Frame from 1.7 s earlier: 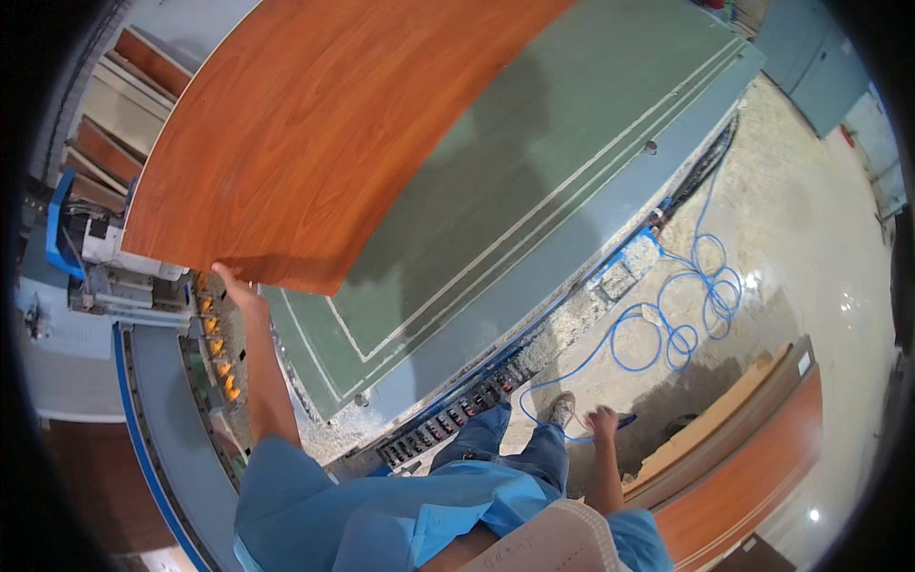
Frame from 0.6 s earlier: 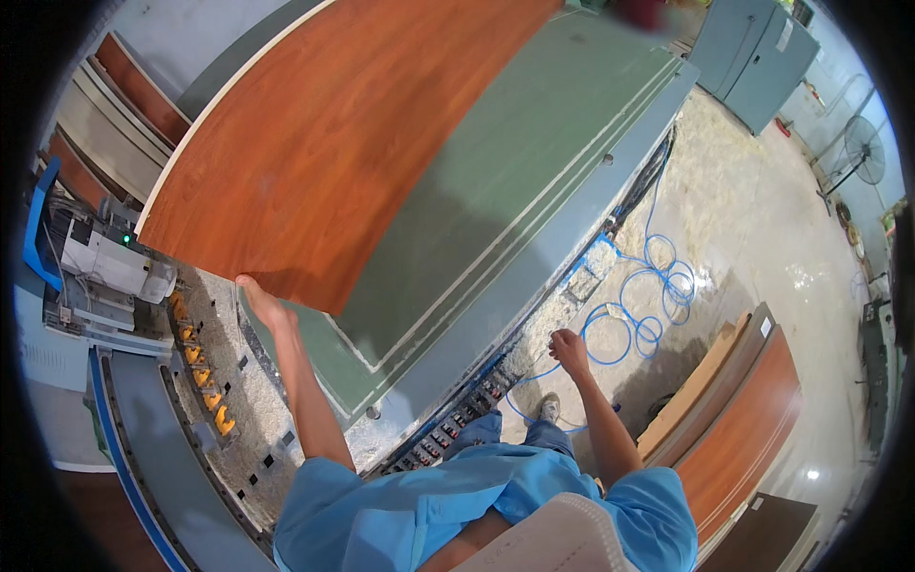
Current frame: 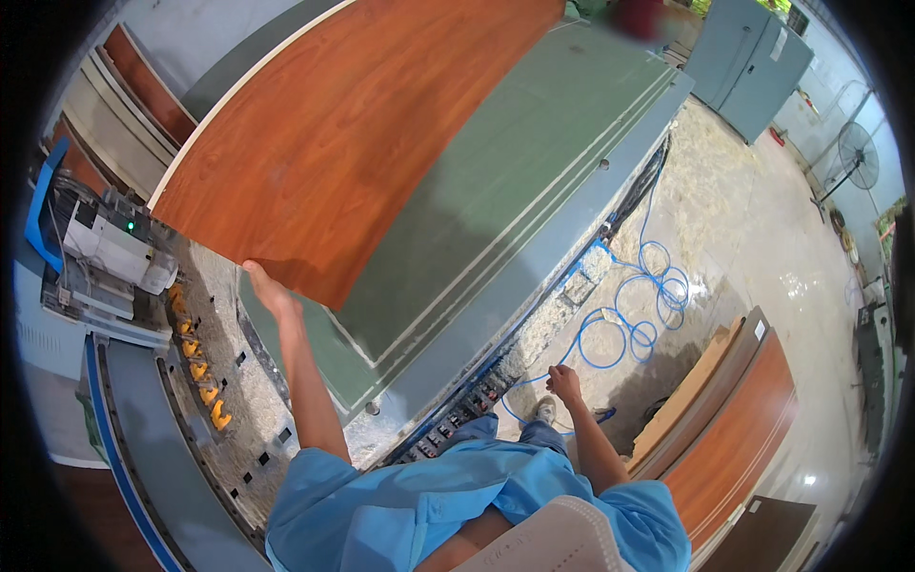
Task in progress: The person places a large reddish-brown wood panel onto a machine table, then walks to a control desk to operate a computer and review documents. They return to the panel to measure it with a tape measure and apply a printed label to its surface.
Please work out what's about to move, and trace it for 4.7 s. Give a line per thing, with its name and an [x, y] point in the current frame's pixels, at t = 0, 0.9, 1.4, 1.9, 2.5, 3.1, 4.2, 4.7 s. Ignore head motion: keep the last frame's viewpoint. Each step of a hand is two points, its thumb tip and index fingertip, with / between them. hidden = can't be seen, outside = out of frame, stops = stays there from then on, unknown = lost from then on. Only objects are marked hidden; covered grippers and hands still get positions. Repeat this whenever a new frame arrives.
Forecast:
large reddish-brown wood panel: [357, 114] [366, 103] [345, 128] [373, 138] [429, 196] [470, 188] [472, 186] [462, 184]
left hand: [244, 262]/[252, 254] [239, 267]/[246, 260] [236, 267]/[243, 258] [221, 283]/[236, 268] [260, 297]/[272, 299] [292, 284]/[303, 290] [307, 299]/[305, 308] [311, 299]/[310, 309]
right hand: [549, 367]/[548, 372] [508, 346]/[511, 348] [504, 288]/[504, 291] [507, 305]/[506, 310] [494, 282]/[500, 264] [445, 269]/[455, 239] [451, 274]/[458, 246] [455, 276]/[461, 246]

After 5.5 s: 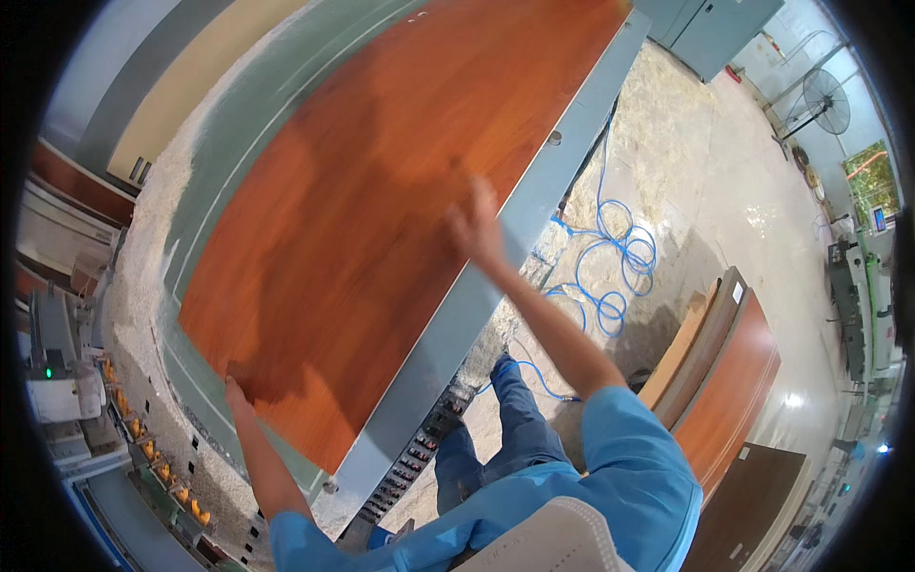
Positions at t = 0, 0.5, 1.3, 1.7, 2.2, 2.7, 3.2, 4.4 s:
large reddish-brown wood panel: [393, 179] [412, 165] [417, 172] [422, 169] [433, 147] [446, 115] [478, 83] [457, 123]
left hand: [225, 370]/[234, 366] [208, 382]/[220, 376] [206, 389]/[216, 387] [206, 391]/[217, 396] [274, 329]/[255, 335] [387, 307]/[352, 312] [489, 250]/[490, 266] [497, 203]/[497, 222]
right hand: [451, 209]/[478, 178] [543, 89]/[575, 96] [555, 92]/[567, 97] [559, 95]/[571, 97] [549, 101]/[564, 101] [540, 108]/[554, 102] [503, 54]/[499, 46] [362, 45]/[358, 39]

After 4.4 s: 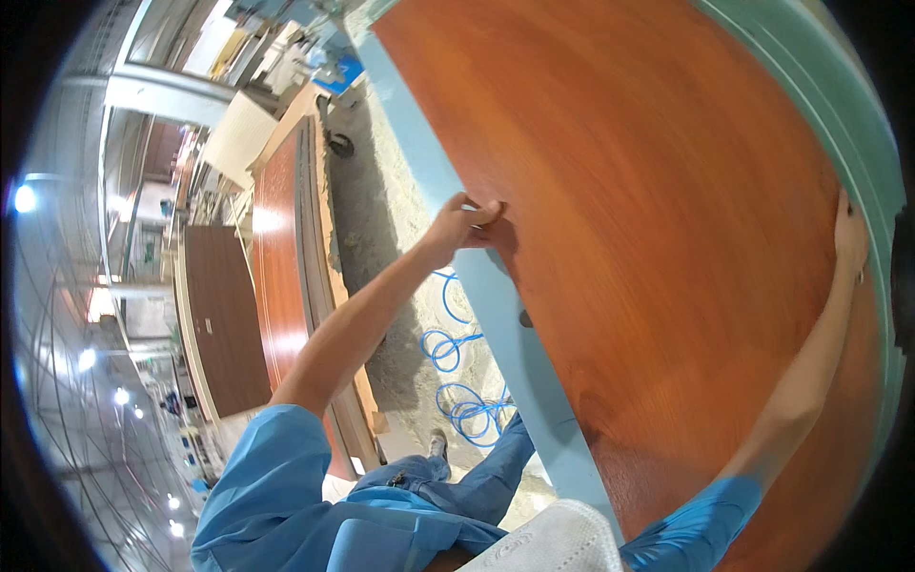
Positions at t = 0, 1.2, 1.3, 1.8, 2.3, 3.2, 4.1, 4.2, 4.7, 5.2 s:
large reddish-brown wood panel: [665, 243] outside stops
left hand: [495, 203]/[489, 205] [457, 508]/[458, 500] [475, 522]/[476, 513] outside outside outside outside outside outside outside
right hand: [844, 191]/[856, 201] outside outside outside outside outside unknown

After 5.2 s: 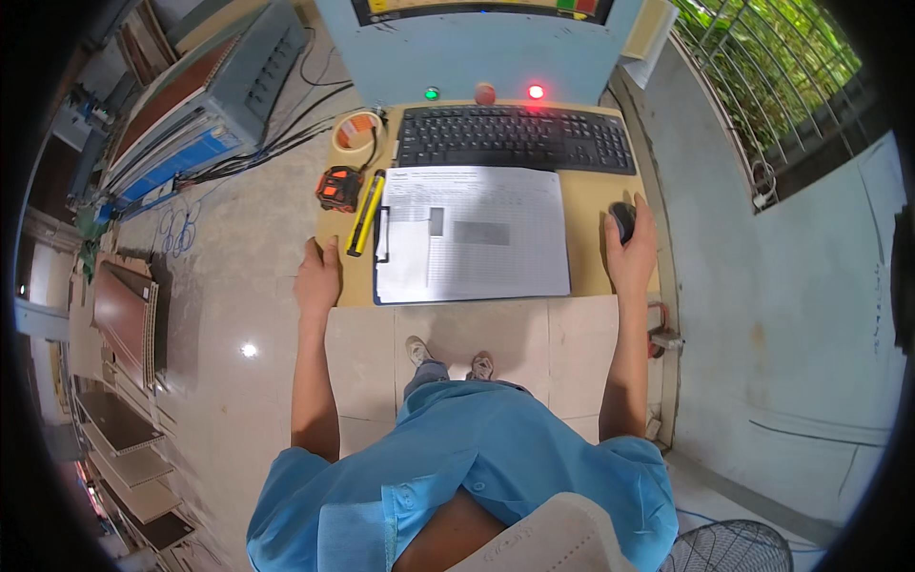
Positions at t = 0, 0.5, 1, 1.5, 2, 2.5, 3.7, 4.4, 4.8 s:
right hand: [616, 219]/[639, 196] [619, 173]/[618, 160] [611, 166]/[602, 149] [638, 171]/[630, 155] [630, 205]/[641, 185] [602, 224]/[618, 198] [628, 137]/[620, 124] [631, 171]/[619, 158] [631, 164]/[621, 145]

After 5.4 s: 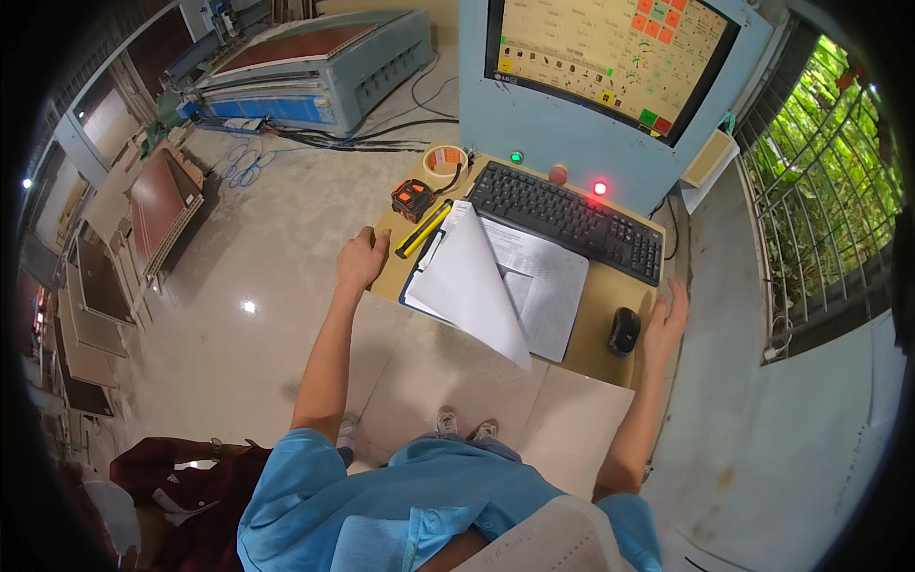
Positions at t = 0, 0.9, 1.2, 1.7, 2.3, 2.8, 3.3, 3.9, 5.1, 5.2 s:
right hand: [661, 299]/[671, 282] [609, 328]/[627, 306] [601, 327]/[614, 304] [604, 327]/[616, 306] [603, 328]/[613, 306] [605, 323]/[619, 302] stops

